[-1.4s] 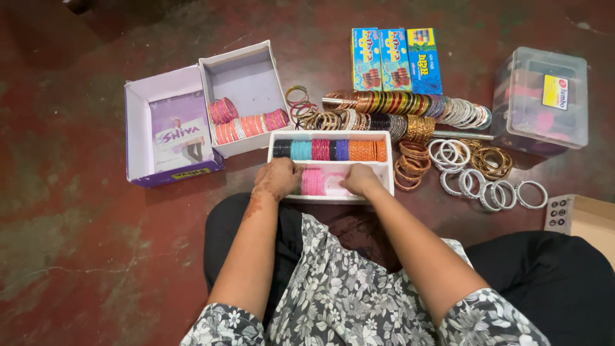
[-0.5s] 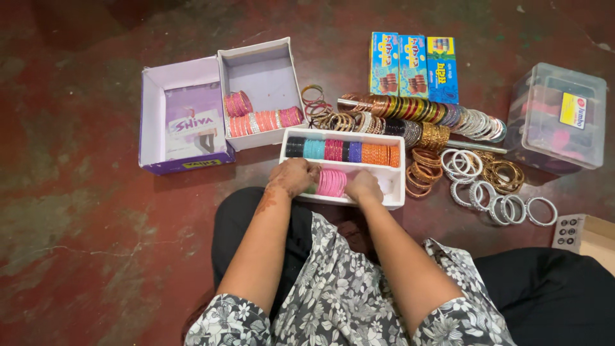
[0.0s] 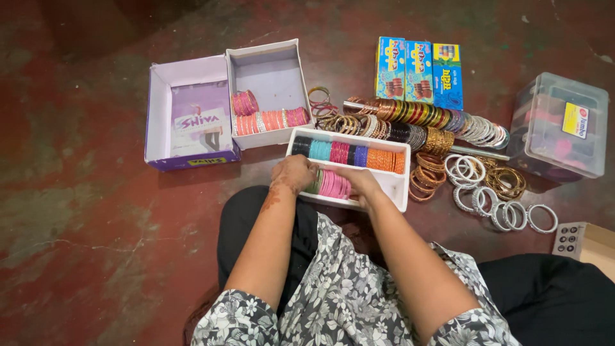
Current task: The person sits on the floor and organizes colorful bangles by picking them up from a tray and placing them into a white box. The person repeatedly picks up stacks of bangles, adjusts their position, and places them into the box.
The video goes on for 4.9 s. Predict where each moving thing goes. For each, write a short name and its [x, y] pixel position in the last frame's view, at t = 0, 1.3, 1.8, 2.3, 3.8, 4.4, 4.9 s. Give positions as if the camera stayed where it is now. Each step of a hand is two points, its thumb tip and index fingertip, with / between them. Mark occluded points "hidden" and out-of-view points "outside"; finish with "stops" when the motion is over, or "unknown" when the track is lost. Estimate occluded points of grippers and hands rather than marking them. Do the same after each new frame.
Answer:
stack of pink bangles: [335, 185] [333, 185] [343, 186] [373, 188] [420, 149] [415, 147] [420, 154]
left hand: [318, 167]/[311, 169] [322, 184]/[310, 172] [318, 183]/[309, 170] [331, 165]/[322, 157] [384, 138]/[403, 139] [414, 165]/[411, 141] [418, 167]/[417, 150]
right hand: [338, 171]/[337, 176] [326, 185]/[328, 176] [338, 183]/[340, 176] [379, 175]/[372, 175] [409, 175]/[406, 173] [403, 177]/[402, 169] [390, 186]/[393, 184]

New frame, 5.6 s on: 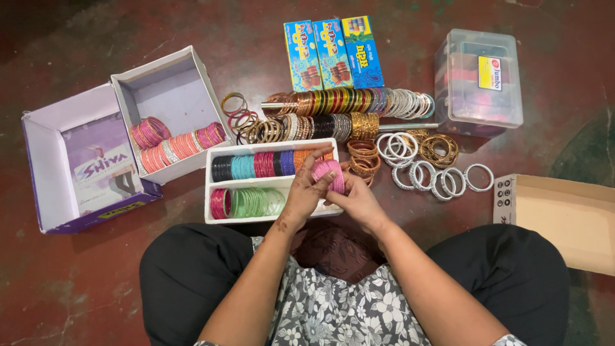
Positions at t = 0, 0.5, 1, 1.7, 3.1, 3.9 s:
silver sparkly bangles: [396, 148] [396, 148] [396, 148] [399, 144] [357, 166] [356, 167]
left hand: [333, 173]/[332, 149] [341, 180]/[331, 148] [337, 172]/[325, 150] [300, 151]/[334, 142] [286, 144]/[325, 135] [336, 177]/[327, 138]
right hand: [326, 194]/[322, 186] [328, 194]/[323, 189] [322, 189]/[326, 180] [389, 161]/[396, 148] [339, 180]/[339, 177] [339, 180]/[336, 175]

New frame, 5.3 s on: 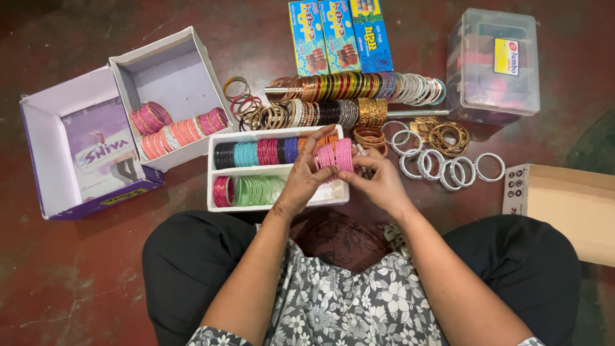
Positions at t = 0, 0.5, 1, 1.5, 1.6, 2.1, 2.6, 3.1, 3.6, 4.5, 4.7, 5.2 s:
stack of pink bangles: [334, 157] [329, 156] [331, 162] [329, 164] [331, 164] [350, 191] [331, 184] [334, 177] [352, 164] [351, 164] [354, 159] [353, 159]
silver sparkly bangles: [360, 157] [358, 157] [351, 162] [368, 155] [374, 152] hidden hidden hidden hidden hidden hidden hidden
left hand: [336, 168]/[332, 127] [314, 141]/[324, 126] [312, 142]/[332, 132] [334, 156]/[331, 130] [346, 178]/[335, 132] [355, 216]/[363, 158] [335, 170]/[334, 133] [329, 165]/[333, 134] [332, 157]/[330, 132] [334, 157]/[328, 160] [341, 170]/[336, 167] [343, 169]/[340, 167]
right hand: [342, 177]/[344, 168] [378, 142]/[365, 136] [356, 157]/[359, 132] [371, 155]/[366, 136] [373, 153]/[370, 135] [352, 171]/[340, 149] [343, 184]/[339, 142] [336, 193]/[336, 137] [373, 155]/[355, 122] [361, 157]/[357, 124] [348, 178]/[355, 125] [345, 180]/[353, 126]

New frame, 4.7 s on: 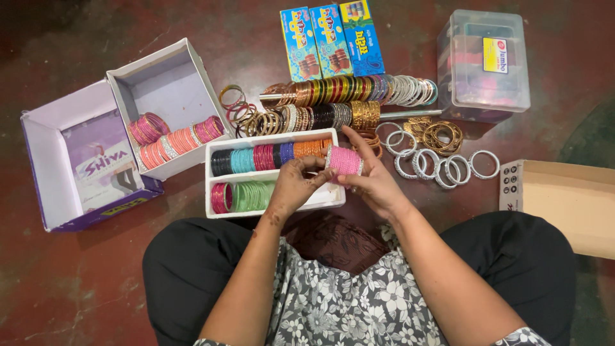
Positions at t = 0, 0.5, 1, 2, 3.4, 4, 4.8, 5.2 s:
right hand: [339, 181]/[344, 129] [336, 183]/[343, 130] [337, 184]/[344, 129] [335, 186]/[338, 132] [349, 177]/[343, 134] [353, 178]/[344, 139] [352, 178]/[347, 134] [348, 178]/[345, 140]

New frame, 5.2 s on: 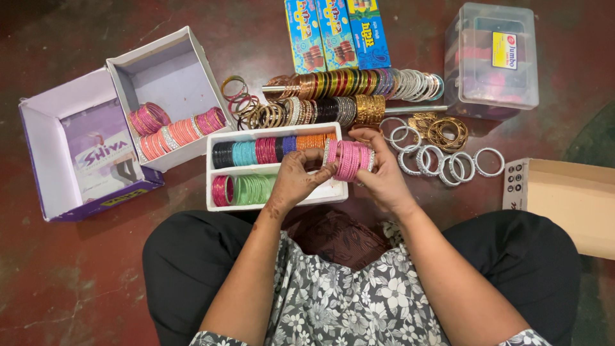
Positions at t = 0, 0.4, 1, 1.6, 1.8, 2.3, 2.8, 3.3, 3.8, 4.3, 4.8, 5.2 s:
stack of pink bangles: [350, 160] [351, 158] [349, 157] [348, 158] [348, 158] [346, 160] [350, 160] [357, 160] [356, 160] [366, 158] [387, 137] [425, 111]
small bunch of pink and silver bangles: hidden hidden hidden hidden hidden hidden hidden [319, 144] [293, 141] [261, 107] [270, 107] [268, 113]
left hand: [337, 167]/[336, 163] [335, 166]/[332, 166] [335, 164]/[331, 161] [336, 168]/[335, 160] [337, 169]/[334, 160] [334, 169]/[332, 159] [337, 168]/[336, 159] [324, 153]/[325, 148] [296, 143]/[299, 138] [285, 121]/[287, 121] [293, 124]/[290, 120] [287, 132]/[287, 126]
right hand: [354, 171]/[352, 132] [352, 176]/[354, 133] [354, 176]/[353, 131] [352, 176]/[350, 129] [352, 177]/[348, 131] [354, 176]/[349, 129] [351, 170]/[353, 129] [357, 164]/[356, 133] [360, 161]/[354, 132] [362, 153]/[362, 133] [388, 126]/[384, 115] [403, 120]/[390, 110]

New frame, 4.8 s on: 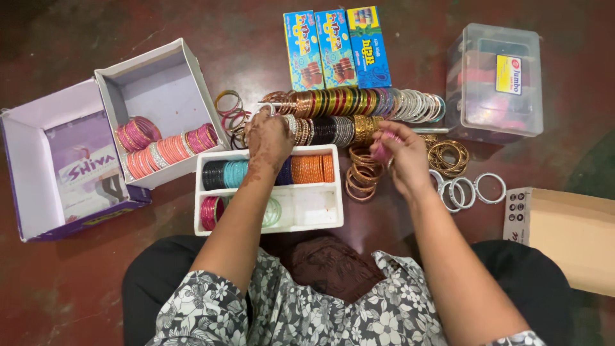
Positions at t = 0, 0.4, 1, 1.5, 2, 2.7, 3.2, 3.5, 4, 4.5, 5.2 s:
stack of pink bangles: [384, 147] [424, 121] [426, 126] [426, 129] [451, 136] [451, 136] [376, 150] [361, 164] [349, 172] [341, 177] [329, 179]
white stone-studded bangles: hidden hidden hidden [289, 127] [286, 125] [277, 114] [292, 143] [302, 155] [316, 157] [312, 161] [305, 156]
small bunch of pink and silver bangles: [264, 114] [263, 120] [266, 124] hidden hidden hidden hidden [283, 149] [300, 160] [299, 168] [311, 176]
left hand: [289, 131]/[285, 128] [283, 140]/[282, 134] [293, 139]/[282, 132] [295, 134]/[285, 133] [289, 134]/[284, 130] [281, 115]/[276, 120] [298, 158]/[300, 157] [299, 171]/[300, 166] [329, 179]/[321, 169] [322, 178]/[296, 149] [329, 185]/[310, 153]
right hand: [385, 136]/[381, 125] [401, 129]/[388, 118] [399, 132]/[390, 127] [402, 136]/[395, 130] [424, 138]/[422, 137] [418, 140]/[417, 129] [390, 119]/[376, 117] [389, 130]/[357, 129] [381, 139]/[346, 136] [376, 141]/[336, 140] [369, 144]/[327, 142]

